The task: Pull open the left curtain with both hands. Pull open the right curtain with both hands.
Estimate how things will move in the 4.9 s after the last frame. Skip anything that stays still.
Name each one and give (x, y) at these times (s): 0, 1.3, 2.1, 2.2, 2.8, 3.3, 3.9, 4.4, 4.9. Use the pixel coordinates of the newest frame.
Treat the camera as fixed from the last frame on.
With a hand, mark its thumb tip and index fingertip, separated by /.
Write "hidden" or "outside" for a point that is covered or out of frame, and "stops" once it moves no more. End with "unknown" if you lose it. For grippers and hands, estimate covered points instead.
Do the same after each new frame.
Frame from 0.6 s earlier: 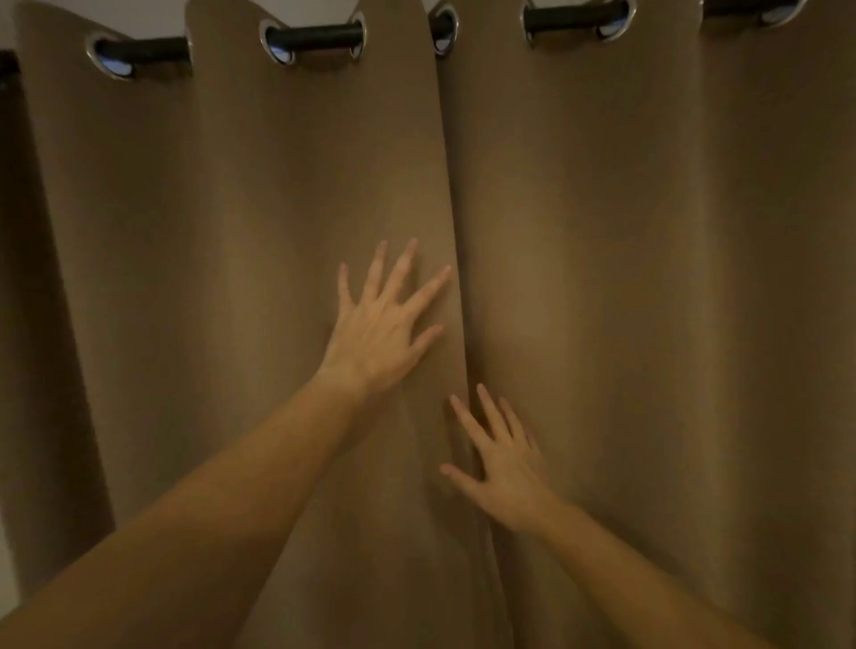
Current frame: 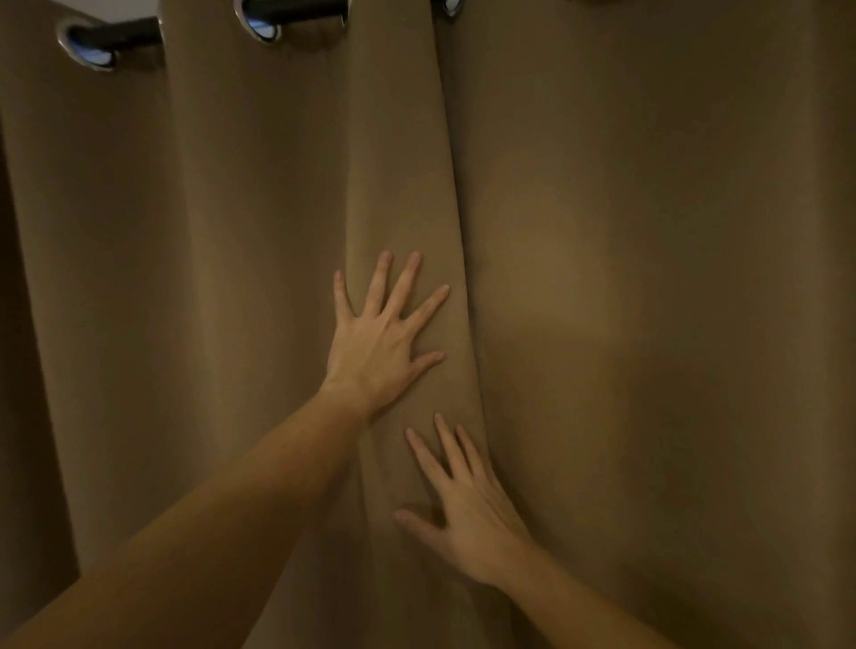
brown grommet curtain panel: (254, 321) (94, 333) (25, 337) (14, 334) outside outside outside stops
left hand: (446, 349)/(443, 279) (164, 349)/(158, 289) (48, 351)/(38, 297) (39, 352)/(28, 298) (3, 352)/outside (3, 351)/(2, 311) (100, 363)/(90, 309) (228, 345)/(211, 281) (372, 310)/(362, 253)
right hand: (397, 511)/(413, 428) (94, 507)/(123, 427) outside/(2, 428) outside outside outside (88, 552)/(115, 467) (222, 532)/(244, 447) (344, 467)/(365, 397)

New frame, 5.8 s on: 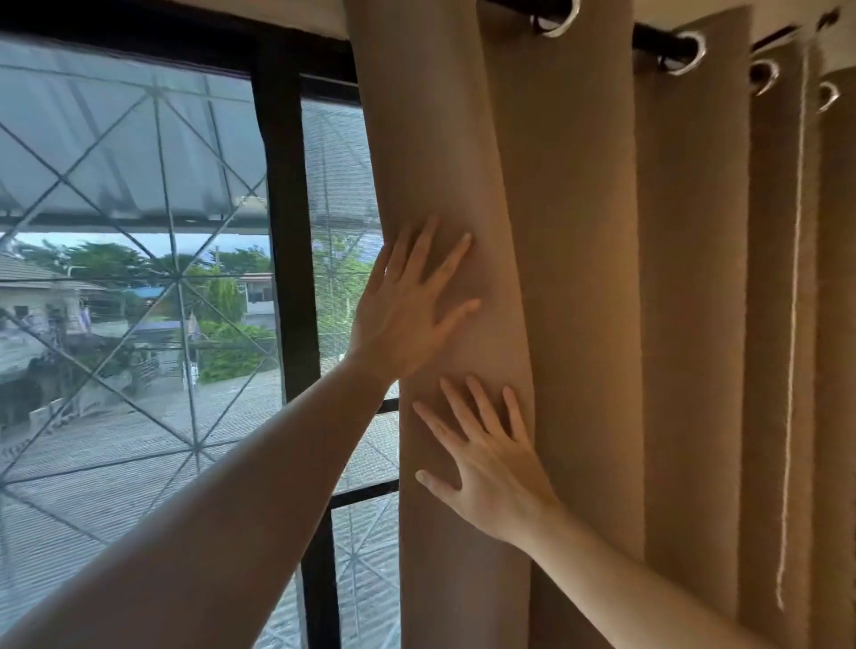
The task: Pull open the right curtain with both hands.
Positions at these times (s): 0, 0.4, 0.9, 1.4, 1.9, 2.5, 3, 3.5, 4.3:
brown grommet curtain panel: (595, 335) (667, 319) (664, 313) (686, 311) (743, 299) (784, 291) (782, 292) (780, 302) (740, 341)
left hand: (476, 294)/(463, 228) (533, 297)/(520, 237) (586, 296)/(573, 239) (636, 293)/(625, 237) (690, 288)/(674, 237) (741, 279)/(725, 233) (749, 275)/(730, 233) (742, 281)/(732, 240) (664, 307)/(657, 259)
right hand: (417, 468)/(422, 401) (484, 444)/(482, 387) (532, 417)/(533, 365) (584, 402)/(587, 359) (640, 391)/(636, 350) (696, 376)/(684, 342) (704, 370)/(697, 336) (693, 388)/(685, 351) (622, 431)/(621, 382)

